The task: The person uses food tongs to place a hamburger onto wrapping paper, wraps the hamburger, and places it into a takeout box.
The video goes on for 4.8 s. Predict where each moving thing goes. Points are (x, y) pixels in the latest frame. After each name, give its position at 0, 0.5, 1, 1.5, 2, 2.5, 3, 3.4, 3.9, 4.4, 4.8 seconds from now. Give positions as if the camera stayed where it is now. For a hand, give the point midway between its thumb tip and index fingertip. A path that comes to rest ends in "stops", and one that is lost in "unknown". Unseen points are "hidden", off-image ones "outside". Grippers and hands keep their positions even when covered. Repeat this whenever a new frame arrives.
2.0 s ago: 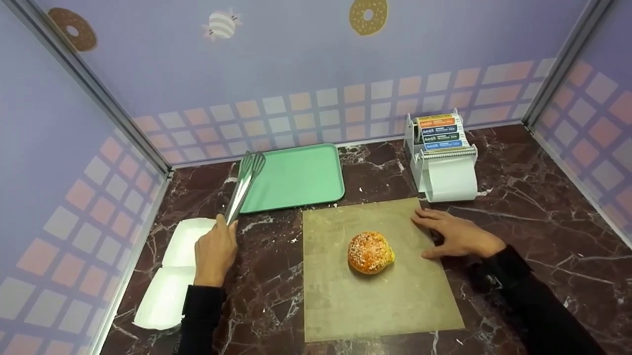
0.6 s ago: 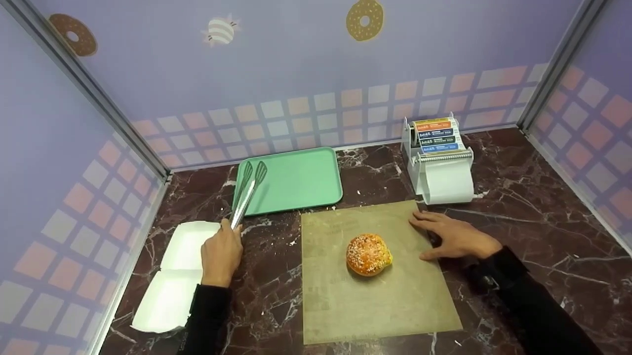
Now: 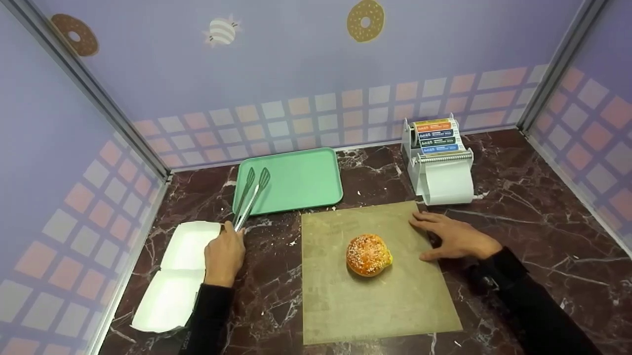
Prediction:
brown wrapping paper: (374, 272) (374, 272) (374, 272) (374, 272) (374, 272) (374, 272) (375, 272) (375, 271) (384, 279) (388, 278) (390, 278)
left hand: (233, 228) (237, 232) (237, 232) (238, 232) (242, 219) (310, 227) (320, 223) (316, 210) (359, 239) (380, 263) (383, 272)

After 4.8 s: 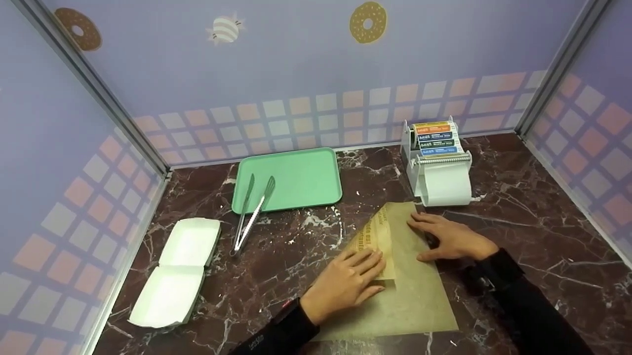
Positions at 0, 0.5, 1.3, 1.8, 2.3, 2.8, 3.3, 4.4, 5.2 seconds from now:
brown wrapping paper: (387, 277) (384, 271) (384, 269) (385, 269) (372, 260) (363, 258) stops
left hand: (381, 271) (373, 264) (372, 265) (372, 265) (372, 266) (357, 265) (355, 269) (349, 243) (349, 240)
right hand: (409, 235) (424, 248) (403, 245) (410, 270) (389, 260) (364, 228) (352, 220) (353, 217) (367, 218)

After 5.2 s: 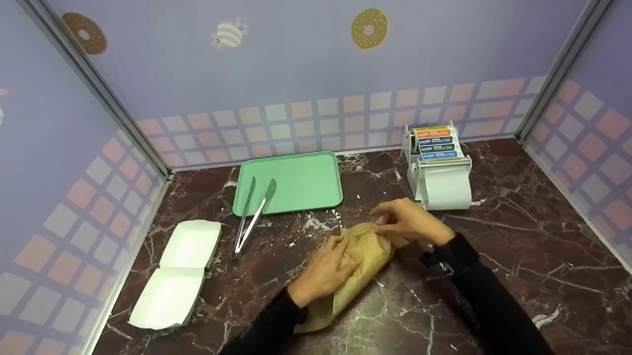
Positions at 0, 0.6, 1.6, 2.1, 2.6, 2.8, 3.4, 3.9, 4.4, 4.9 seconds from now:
brown wrapping paper: (360, 262) (362, 260) (364, 260) (361, 265) (360, 267) (369, 263) (377, 252) (377, 249) (378, 247) (380, 243)
left hand: (350, 243) (356, 248) (352, 252) (352, 253) (351, 247) (364, 253) (376, 248) stops
right hand: (368, 221) (390, 230) (396, 219) (349, 234) (349, 239) (351, 236) (360, 222) (375, 226) (384, 226) (398, 203)

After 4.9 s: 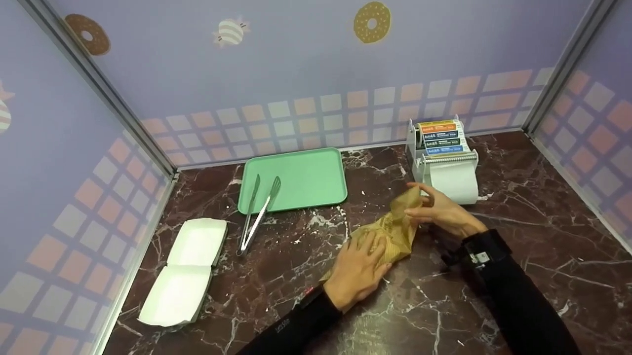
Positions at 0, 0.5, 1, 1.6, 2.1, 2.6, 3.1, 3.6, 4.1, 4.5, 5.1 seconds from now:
brown wrapping paper: (385, 240) (387, 237) (370, 247) (369, 255) (363, 265) (349, 273) (348, 271) (351, 271) (370, 257) (385, 258) (390, 257)
left hand: (384, 246) (384, 245) (381, 242) (372, 236) (366, 240) (350, 251) (345, 256) (345, 252) (363, 262) (373, 260) (378, 258)
right hand: (403, 199) (396, 216) (377, 235) (371, 242) (362, 250) (357, 263) (359, 264) (361, 264) (375, 262) (387, 252) (395, 261)

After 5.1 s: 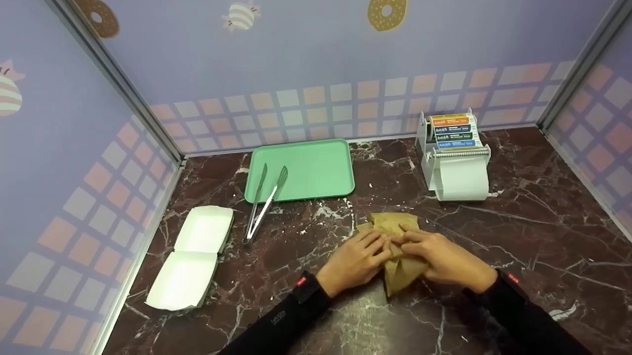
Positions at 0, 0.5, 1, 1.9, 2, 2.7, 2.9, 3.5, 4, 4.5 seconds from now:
brown wrapping paper: (396, 250) (399, 239) (399, 237) (406, 233) (405, 233) (406, 232) (407, 235) (407, 233) (406, 236) (398, 238)
left hand: (384, 251) (383, 239) (386, 245) (398, 231) (391, 229) (387, 222) (394, 217) (394, 221) (393, 225) (387, 223)
right hand: (401, 255) (409, 240) (408, 222) (412, 207) (413, 205) (419, 198) (417, 198) (417, 200) (417, 210) (389, 223)

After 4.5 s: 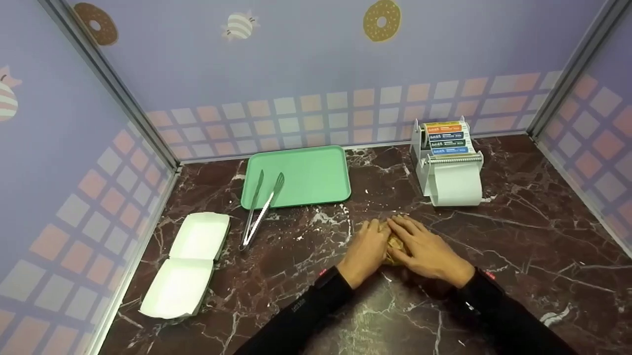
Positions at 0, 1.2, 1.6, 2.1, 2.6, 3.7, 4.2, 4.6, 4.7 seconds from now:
left hand: (384, 228) (388, 229) (391, 235) (391, 237) (390, 238) (396, 238) stops
right hand: (385, 229) (387, 243) (388, 238) (389, 242) (386, 245) (470, 168) (465, 176) stops

